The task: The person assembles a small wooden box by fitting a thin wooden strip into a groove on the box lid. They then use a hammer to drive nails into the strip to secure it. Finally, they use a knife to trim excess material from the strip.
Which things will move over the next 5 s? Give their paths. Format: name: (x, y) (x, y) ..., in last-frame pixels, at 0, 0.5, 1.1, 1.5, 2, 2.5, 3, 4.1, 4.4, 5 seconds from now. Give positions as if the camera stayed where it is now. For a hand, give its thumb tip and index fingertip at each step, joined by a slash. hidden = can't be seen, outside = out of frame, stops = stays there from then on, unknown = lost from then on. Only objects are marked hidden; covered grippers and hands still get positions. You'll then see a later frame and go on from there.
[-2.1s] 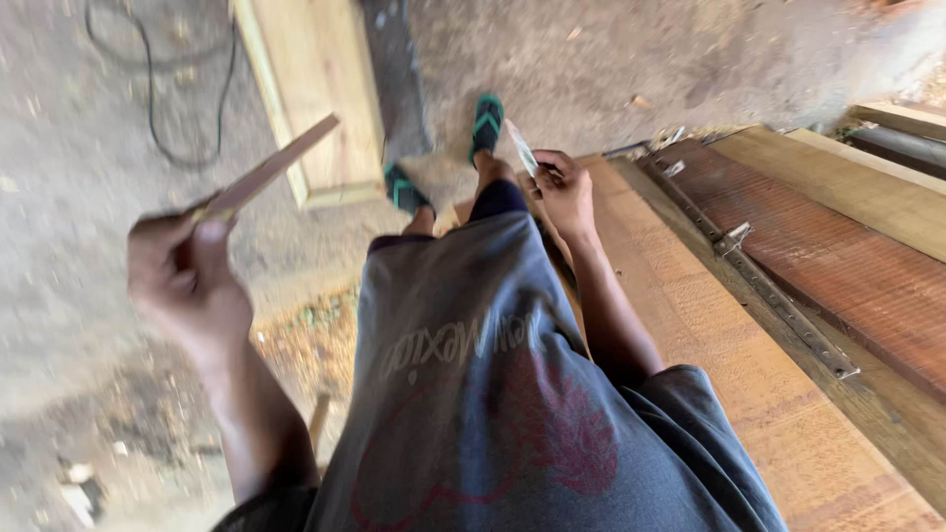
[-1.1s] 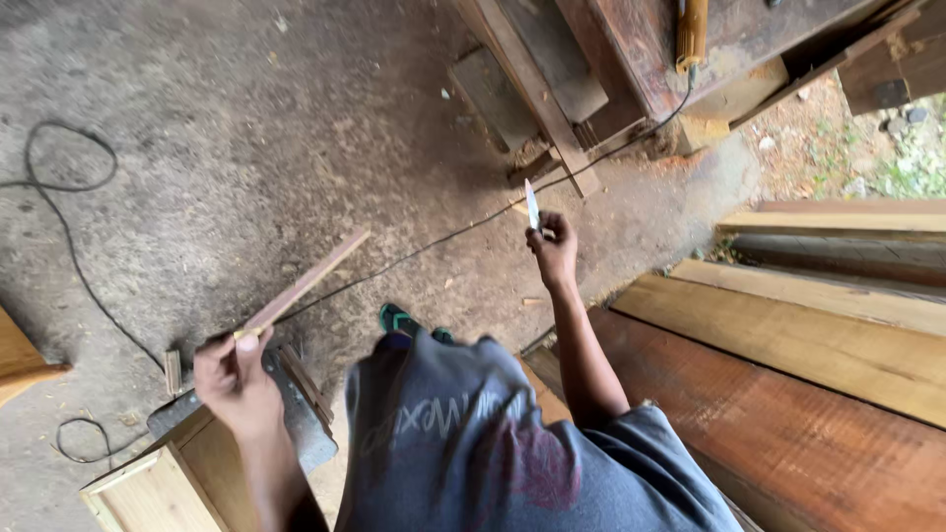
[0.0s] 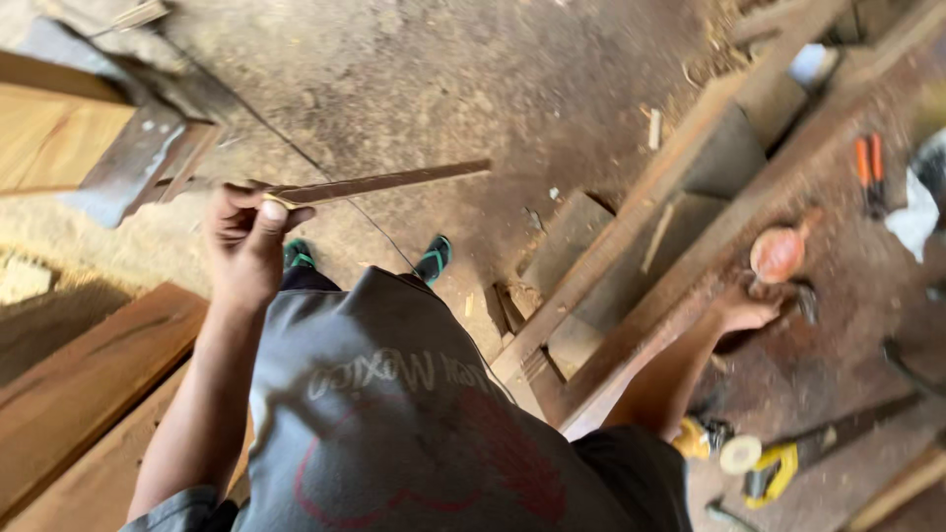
thin wooden strip: (381, 182) (303, 209) (132, 239) (10, 234) outside outside outside outside outside outside
small steel knife: (697, 325) (726, 309) (726, 309) (726, 309) hidden hidden hidden hidden hidden hidden
left hand: (272, 204)/(265, 206) (155, 266)/(160, 269) (6, 297)/(12, 300) outside outside outside outside outside outside outside
right hand: (767, 271)/(781, 267) (454, 186)/(448, 169) (243, 187)/(236, 190) (86, 160)/(85, 166) outside outside outside outside outside outside

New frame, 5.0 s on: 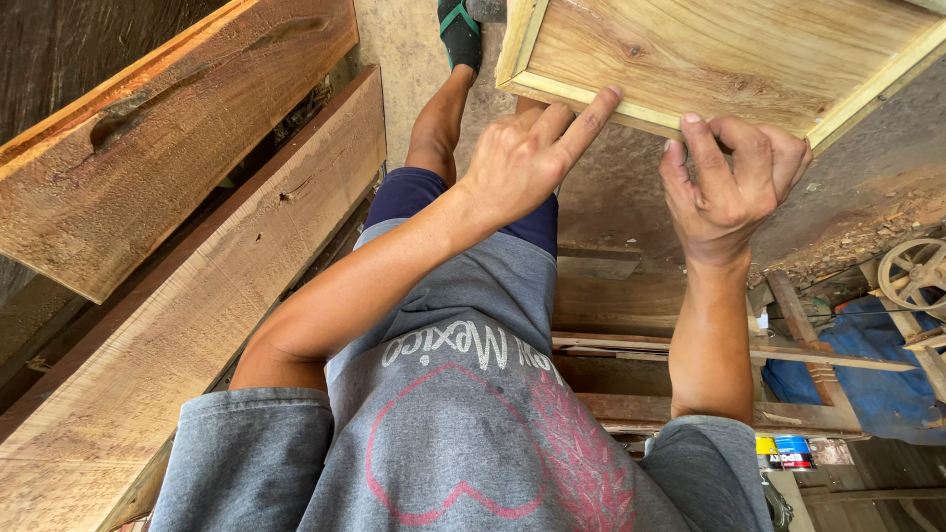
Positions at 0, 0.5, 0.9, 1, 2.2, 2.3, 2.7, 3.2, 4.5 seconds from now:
left hand: (561, 133)/(614, 81) (561, 133)/(615, 80) (574, 149)/(619, 108) (600, 144)/(641, 110) (639, 131)/(670, 104) (636, 132)/(669, 103) (646, 124)/(670, 100) (648, 125)/(680, 94) (519, 102)/(504, 11)
right hand: (683, 154)/(683, 121) (685, 154)/(684, 126) (681, 179)/(736, 168) (707, 191)/(766, 183) (755, 164)/(801, 151) (756, 163)/(802, 149) (764, 155)/(802, 138) (764, 159)/(802, 139) (786, 159)/(812, 133)

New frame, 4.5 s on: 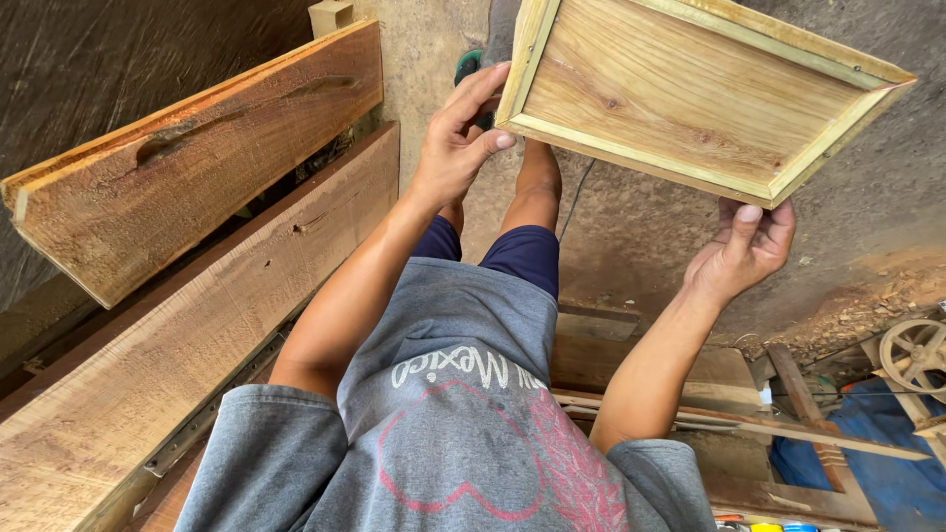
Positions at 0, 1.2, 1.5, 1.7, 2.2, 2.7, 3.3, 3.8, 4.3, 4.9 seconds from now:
left hand: (514, 143)/(504, 69) (512, 132)/(510, 79) (513, 131)/(512, 73) (513, 131)/(512, 74) (463, 165)/(436, 102) (440, 203)/(440, 183) (565, 112)/(650, 80) (529, 91)/(603, 106) (539, 113)/(608, 105) (600, 118)/(639, 90)
right hand: (751, 207)/(774, 188) (736, 206)/(761, 190) (735, 205)/(761, 189) (738, 203)/(765, 186) (600, 286)/(611, 278) (595, 393)/(605, 375) (555, 435)/(556, 422) (566, 389)/(569, 378) (586, 369)/(598, 358) (579, 360)/(589, 348)

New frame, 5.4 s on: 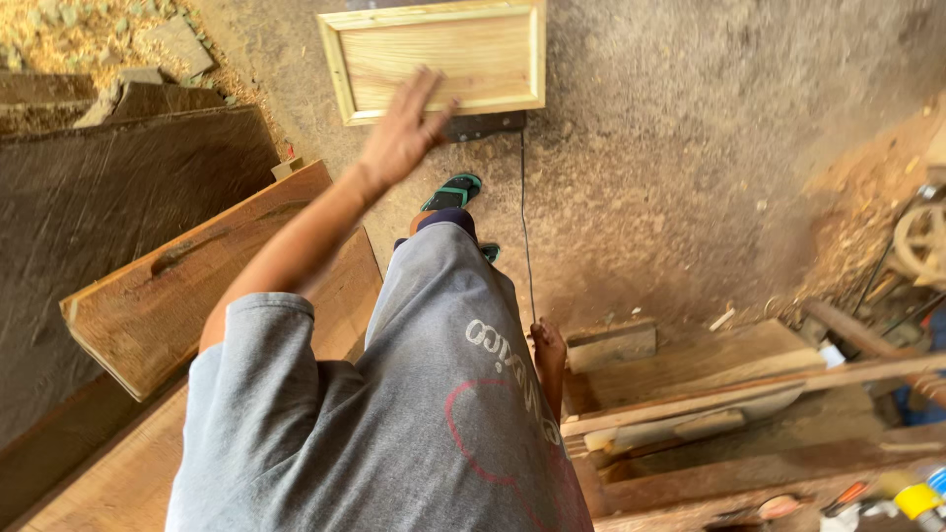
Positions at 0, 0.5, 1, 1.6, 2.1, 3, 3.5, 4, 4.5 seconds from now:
left hand: (446, 138)/(468, 99) (376, 210)/(392, 190) (456, 215)/(454, 207) (591, 277)/(591, 269) (666, 336)/(659, 329) (853, 487)/(845, 483) (845, 472)/(845, 469) (854, 491)/(853, 487) (860, 499)/(864, 498)
right hand: (533, 318)/(540, 310) (545, 320)/(541, 321) (587, 373)/(589, 380) (605, 466)/(602, 461) (668, 528)/(663, 524) (721, 528)/(719, 531) stops

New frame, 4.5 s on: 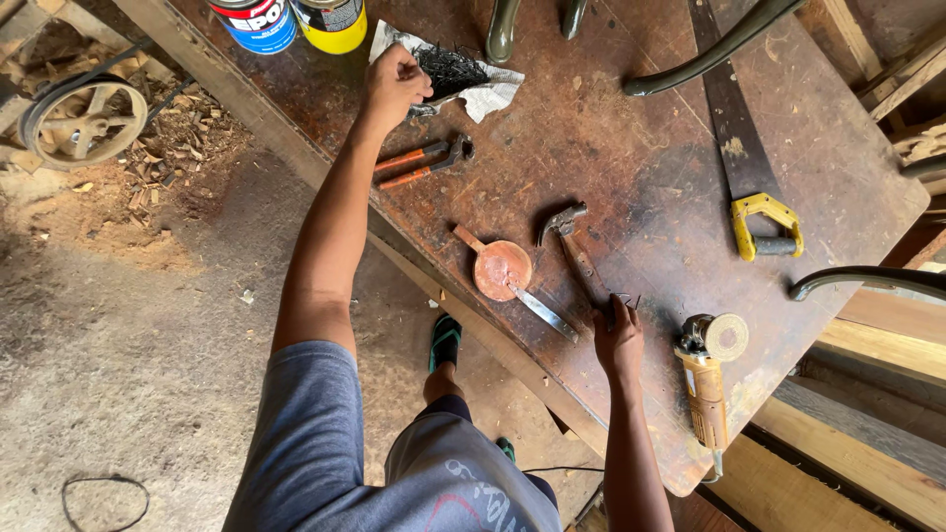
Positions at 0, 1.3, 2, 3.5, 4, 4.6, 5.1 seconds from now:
claw hammer with wooden handle: (582, 270) (583, 264) (657, 454) outside outside outside outside
small nail: hidden hidden (465, 397) outside outside outside outside
left hand: (422, 71)/(415, 68) (419, 73)/(415, 72) (459, 389)/(466, 395) outside outside outside outside
right hand: (597, 310)/(613, 293) (594, 310)/(612, 287) (683, 524)/(639, 520) outside outside outside outside

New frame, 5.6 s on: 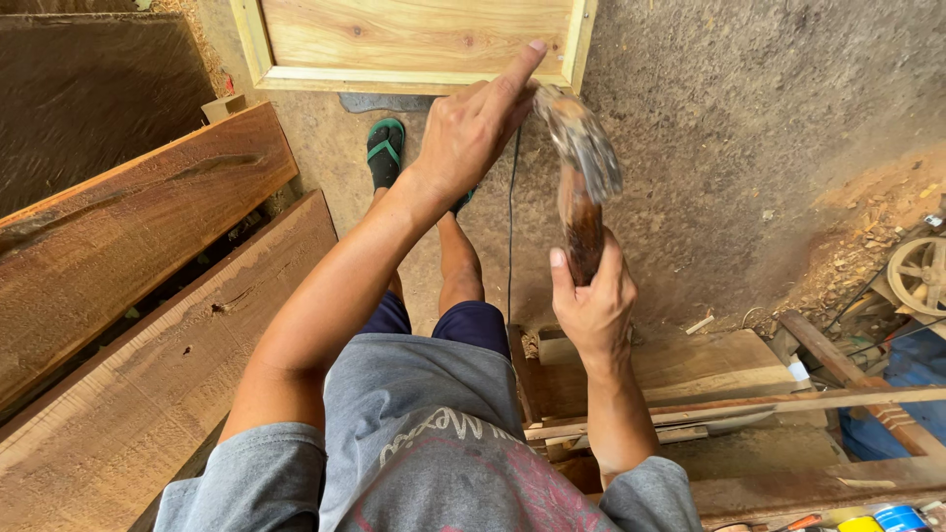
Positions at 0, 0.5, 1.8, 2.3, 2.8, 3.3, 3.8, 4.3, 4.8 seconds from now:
claw hammer with wooden handle: (581, 204) (579, 207) (615, 229) (616, 228) (610, 229) (597, 227) (592, 228) (585, 210) (599, 251)
left hand: (535, 101)/(532, 41) (535, 101)/(531, 41) (394, 109)/(411, 54) (417, 116)/(443, 39) (432, 121)/(471, 67) (404, 119)/(458, 52) (413, 104)/(464, 68) (412, 112)/(460, 78) (412, 113)/(453, 74)
right hand: (557, 250)/(596, 219) (556, 247)/(595, 220) (575, 276)/(587, 277) (575, 276)/(586, 277) (569, 278)/(577, 278) (559, 277)/(567, 278) (555, 282)/(564, 280) (551, 260)/(587, 234) (559, 261)/(590, 246)

